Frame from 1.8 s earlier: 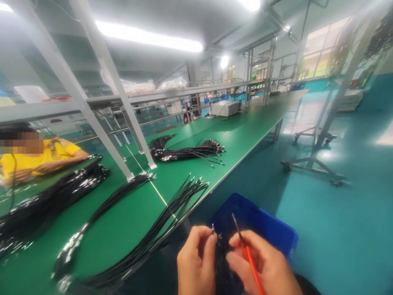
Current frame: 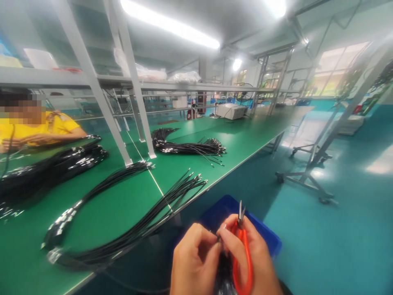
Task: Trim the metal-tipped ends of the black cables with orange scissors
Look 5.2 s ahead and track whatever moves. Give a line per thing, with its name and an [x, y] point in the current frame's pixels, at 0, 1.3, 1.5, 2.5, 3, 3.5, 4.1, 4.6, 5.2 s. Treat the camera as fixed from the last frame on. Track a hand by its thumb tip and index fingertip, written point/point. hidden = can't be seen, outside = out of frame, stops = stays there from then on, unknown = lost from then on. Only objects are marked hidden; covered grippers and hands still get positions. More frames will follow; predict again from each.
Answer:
orange-handled scissors: [241, 244] [238, 253] [237, 254] hidden hidden [246, 249] [273, 238] [266, 233] [257, 241]
black metal-tipped cable: [218, 238] [212, 233] [212, 233] [212, 235] [208, 233] [207, 233] hidden hidden hidden
black metal-tipped cable: hidden hidden hidden hidden hidden hidden [157, 227] [168, 205] [226, 234]
left hand: [217, 239]/[216, 250] [215, 235]/[204, 240] [215, 235]/[204, 240] [214, 239]/[205, 242] [211, 238]/[204, 239] [213, 236]/[209, 243] [156, 235]/[163, 234] [165, 217]/[165, 212] [226, 238]/[222, 246]

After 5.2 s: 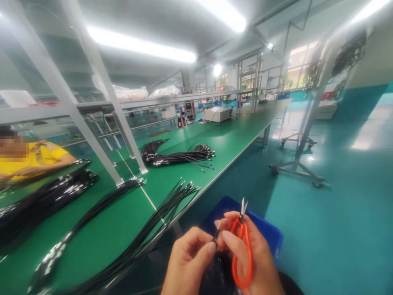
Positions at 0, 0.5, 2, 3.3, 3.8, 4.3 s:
orange-handled scissors: [242, 239] [243, 242] [230, 243] [222, 248] [227, 252] [226, 250]
black metal-tipped cable: [216, 238] [218, 248] [204, 235] [201, 237] [199, 236] [207, 240]
left hand: [216, 242]/[215, 251] [217, 252]/[216, 263] [194, 229]/[197, 228] [205, 243]/[203, 253] [199, 240]/[199, 247] [204, 245]/[206, 252]
right hand: [222, 228]/[228, 218] [223, 230]/[227, 224] [211, 232]/[215, 227] [206, 233]/[207, 230] [213, 238]/[212, 236] [210, 231]/[214, 225]

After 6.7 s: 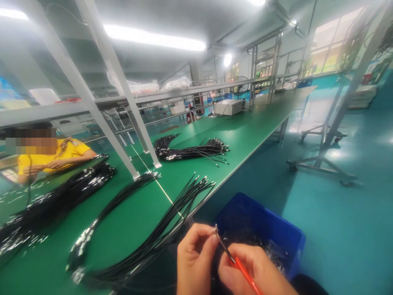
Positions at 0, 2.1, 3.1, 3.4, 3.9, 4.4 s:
orange-handled scissors: hidden [246, 255] [287, 234] [279, 235] [276, 237] [270, 247]
black metal-tipped cable: hidden hidden [181, 227] [173, 231] [217, 206] [240, 241]
left hand: [216, 233]/[217, 235] [222, 237]/[215, 242] [182, 243]/[185, 238] [168, 240]/[170, 244] [219, 213]/[220, 208] [238, 243]/[240, 252]

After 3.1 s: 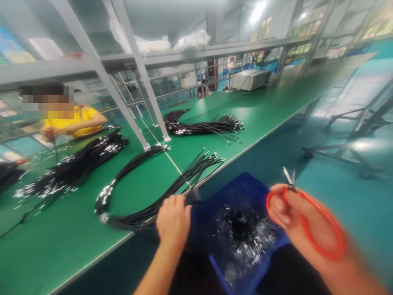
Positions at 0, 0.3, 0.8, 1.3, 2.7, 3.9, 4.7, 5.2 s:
orange-handled scissors: [299, 211] [289, 212] [283, 213] [278, 220] [261, 216] [248, 222] [241, 225] [236, 227]
black metal-tipped cable: [187, 195] [180, 197] [226, 180] [246, 212] [233, 206] [228, 204] [215, 197] [221, 200]
left hand: [187, 207]/[190, 204] [176, 203]/[177, 206] [227, 186]/[229, 182] [243, 213]/[243, 220] [222, 202]/[228, 195] [232, 207]/[228, 216] [219, 198]/[219, 201] [221, 202]/[224, 206]
right hand: [284, 191]/[273, 191] [272, 191]/[266, 191] [259, 193]/[259, 192] [252, 200]/[258, 194] [242, 202]/[244, 197] [232, 202]/[233, 196] unknown

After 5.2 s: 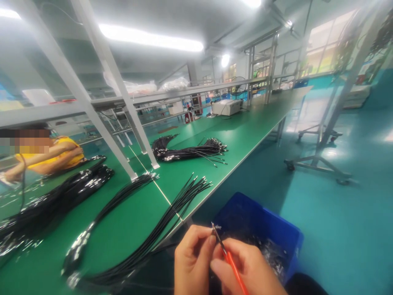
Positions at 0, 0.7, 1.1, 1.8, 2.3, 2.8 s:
orange-handled scissors: [232, 262] [237, 265] [235, 260] [251, 245] [241, 243] [250, 242]
black metal-tipped cable: [213, 231] [212, 228] [216, 232] [219, 232] [225, 239] [219, 234]
left hand: [214, 233]/[217, 237] [211, 230]/[214, 231] [215, 236]/[219, 238] [218, 234]/[219, 238] [225, 240]/[226, 251] [221, 236]/[218, 246]
right hand: [210, 258]/[216, 268] [216, 271]/[224, 276] [213, 259]/[221, 268] [228, 238]/[234, 233] [223, 234]/[229, 223] [234, 240]/[231, 238]

